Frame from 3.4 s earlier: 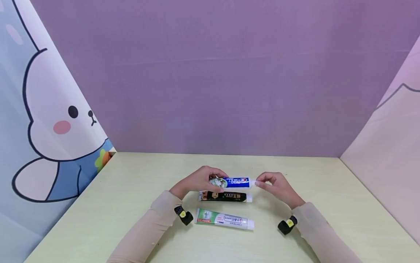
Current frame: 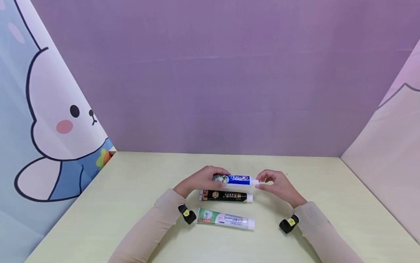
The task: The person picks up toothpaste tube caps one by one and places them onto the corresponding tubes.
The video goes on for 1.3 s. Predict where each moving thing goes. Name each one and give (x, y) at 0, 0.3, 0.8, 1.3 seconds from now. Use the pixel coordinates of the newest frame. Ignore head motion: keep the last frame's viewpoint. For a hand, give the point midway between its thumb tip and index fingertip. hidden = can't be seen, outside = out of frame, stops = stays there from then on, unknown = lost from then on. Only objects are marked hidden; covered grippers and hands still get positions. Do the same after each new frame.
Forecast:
small white toothpaste cap: (255, 182) (255, 178) (252, 175) (248, 175)

